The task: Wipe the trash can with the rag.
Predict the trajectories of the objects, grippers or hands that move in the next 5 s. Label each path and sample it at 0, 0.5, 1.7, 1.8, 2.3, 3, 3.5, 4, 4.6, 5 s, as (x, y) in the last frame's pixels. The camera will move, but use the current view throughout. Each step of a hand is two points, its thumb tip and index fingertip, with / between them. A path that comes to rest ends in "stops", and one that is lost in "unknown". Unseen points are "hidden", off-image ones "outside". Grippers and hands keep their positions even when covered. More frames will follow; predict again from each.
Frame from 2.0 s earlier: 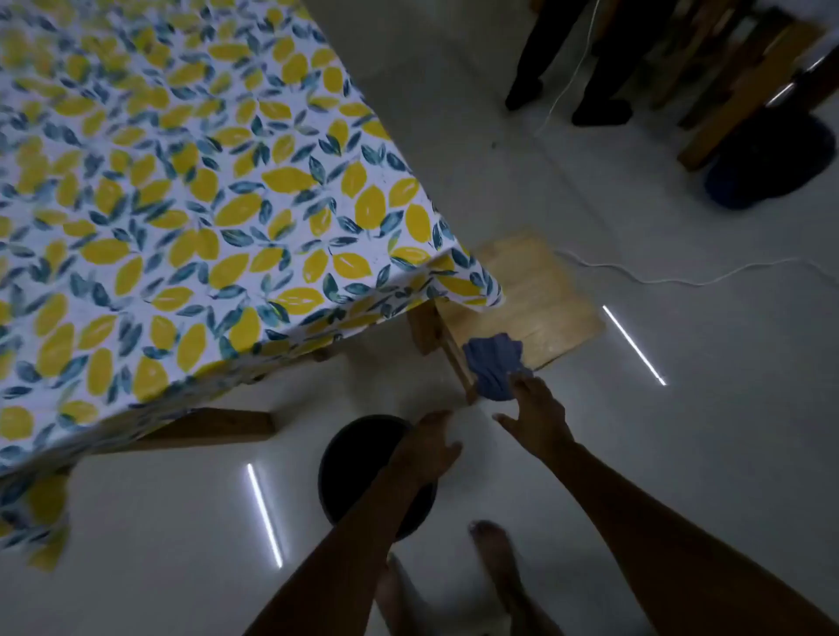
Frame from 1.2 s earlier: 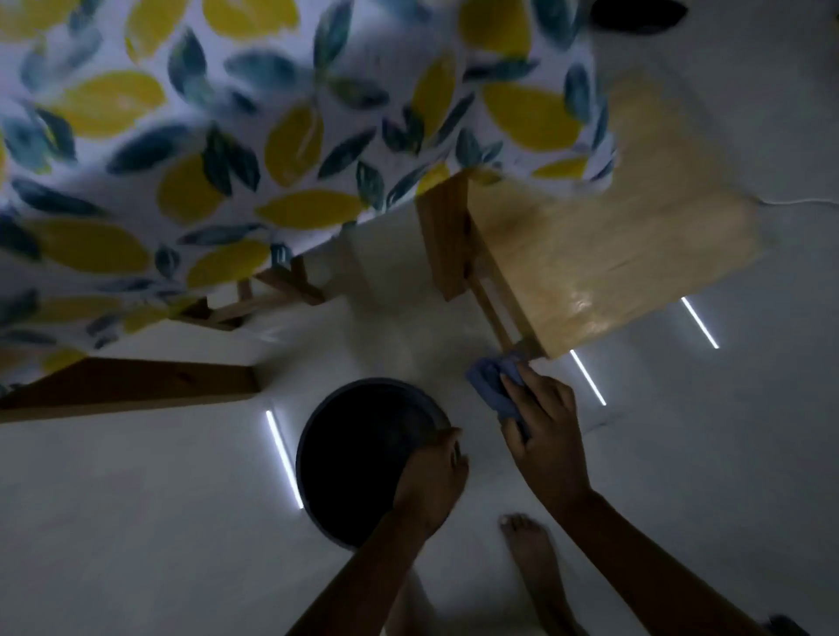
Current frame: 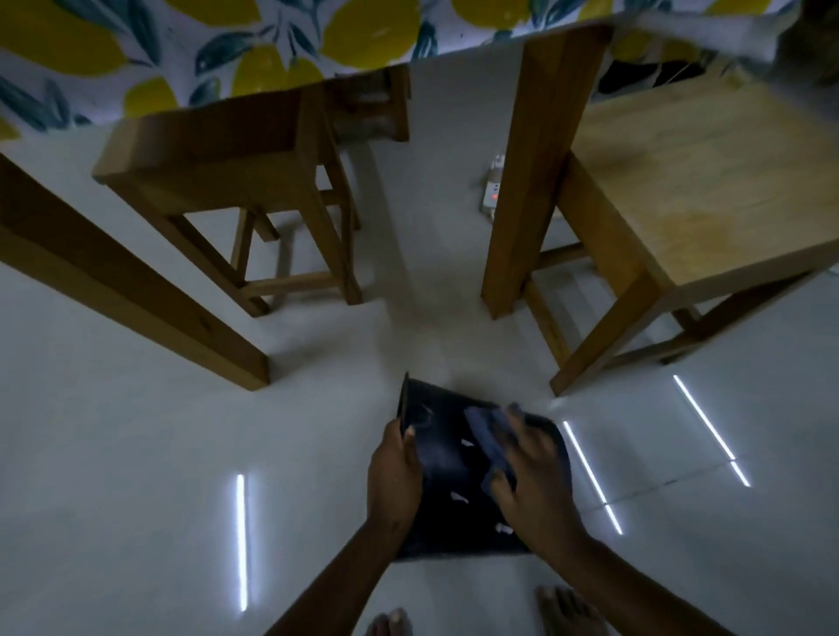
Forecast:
blue rag: (494, 439) (522, 433) (532, 452) (500, 449) (483, 464) (516, 461) (488, 454) (513, 452) (511, 470) (516, 471)
black plastic trash can: (472, 472) (476, 474) (475, 485) (477, 485) (477, 491) (471, 489) (477, 489) (472, 487) (486, 469) (483, 470)
left hand: (411, 424)/(418, 426) (409, 430)/(418, 426) (418, 412)/(429, 425) (423, 406)/(432, 416) (440, 416)/(440, 412) (446, 412)/(440, 407) (443, 422)/(440, 408) (440, 418)/(434, 404) (434, 422)/(435, 423) (430, 424)/(430, 427)
right hand: (495, 469)/(496, 416) (474, 454)/(470, 415) (488, 465)/(495, 426) (471, 483)/(470, 440) (461, 483)/(458, 434) (493, 465)/(496, 425) (470, 461)/(470, 418) (499, 443)/(504, 412) (467, 501)/(463, 452) (473, 497)/(472, 449)

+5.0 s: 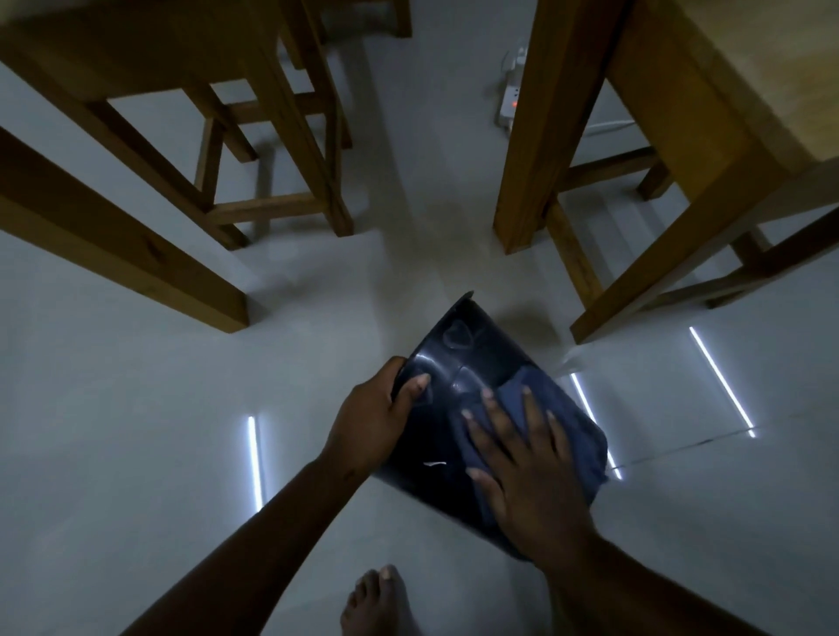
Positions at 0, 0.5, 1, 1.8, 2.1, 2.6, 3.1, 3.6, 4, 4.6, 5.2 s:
blue rag: (531, 430) (526, 398) (483, 407) (489, 389) (520, 433) (498, 410) (498, 384) (511, 404) (506, 411) (519, 441) (485, 406)
black plastic trash can: (488, 426) (475, 432) (459, 458) (477, 428) (473, 440) (470, 442) (482, 417) (467, 443) (462, 448) (464, 444) (461, 453)
left hand: (422, 370)/(422, 374) (432, 394)/(440, 377) (409, 359)/(411, 374) (410, 376)/(409, 386) (420, 354)/(414, 377) (426, 349)/(418, 376) (419, 373)/(416, 376) (421, 352)/(419, 365) (417, 356)/(414, 370) (418, 354)/(417, 367) (422, 350)/(419, 364)
right hand: (474, 458)/(475, 401) (501, 386)/(507, 349) (468, 409)/(472, 361) (471, 394)/(467, 343) (466, 449)/(462, 393) (457, 432)/(453, 377) (483, 393)/(486, 341) (491, 410)/(493, 365) (492, 409)/(495, 362) (474, 463)/(468, 408) (460, 415)/(473, 357)

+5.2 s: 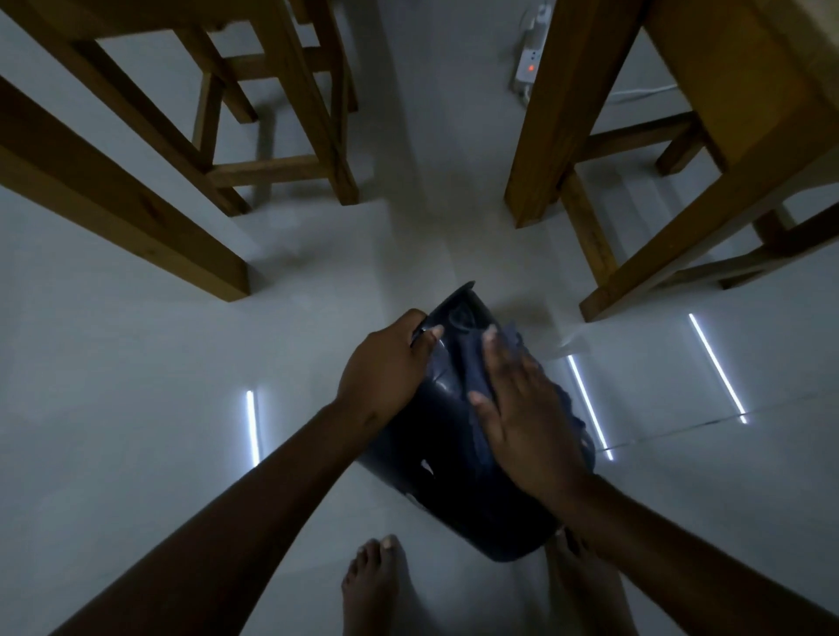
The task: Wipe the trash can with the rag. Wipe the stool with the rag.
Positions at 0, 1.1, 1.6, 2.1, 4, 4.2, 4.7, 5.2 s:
blue rag: (498, 380) (520, 400) (515, 369) (527, 346) (512, 349) (512, 405) (517, 377) (604, 347)
black plastic trash can: (472, 426) (484, 402) (499, 391) (495, 391) (479, 413) (481, 405) (478, 416) (400, 301)
left hand: (435, 321)/(430, 336) (445, 315)/(435, 328) (441, 318)/(442, 324) (438, 317)/(436, 326) (430, 317)/(436, 332) (423, 322)/(428, 340) (424, 327)/(427, 351) (468, 352)/(461, 336)
right hand: (472, 389)/(487, 330) (471, 418)/(469, 362) (463, 395)/(456, 342) (508, 353)/(512, 309) (496, 333)/(505, 301) (454, 444)/(461, 381) (503, 377)/(498, 339) (624, 352)/(596, 297)

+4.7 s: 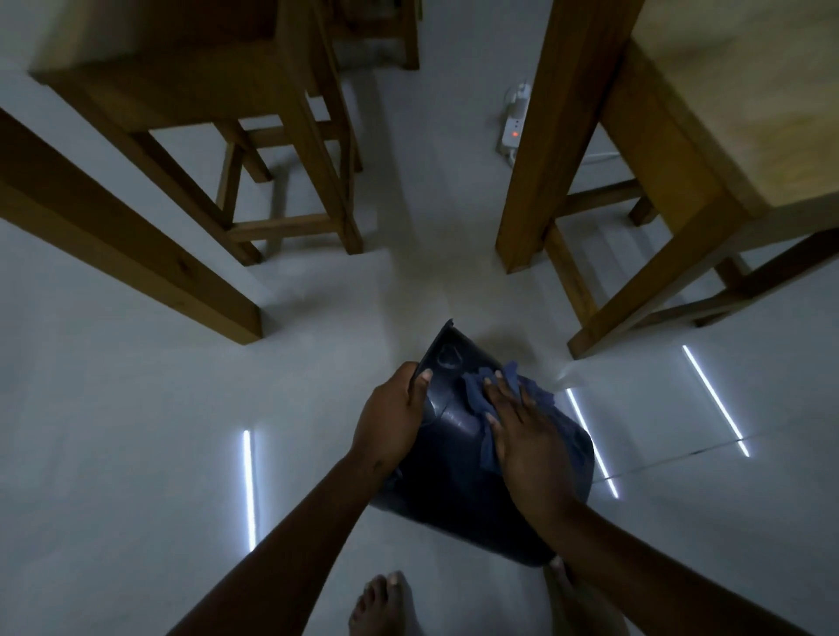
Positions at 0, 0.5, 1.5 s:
blue rag: (511, 413) (579, 386) outside
black plastic trash can: (477, 449) (409, 350) (458, 388)
left hand: (428, 369)/(431, 390) (467, 391)/(460, 378) (649, 267)/(632, 266)
right hand: (499, 413)/(493, 379) (593, 391)/(571, 344) outside

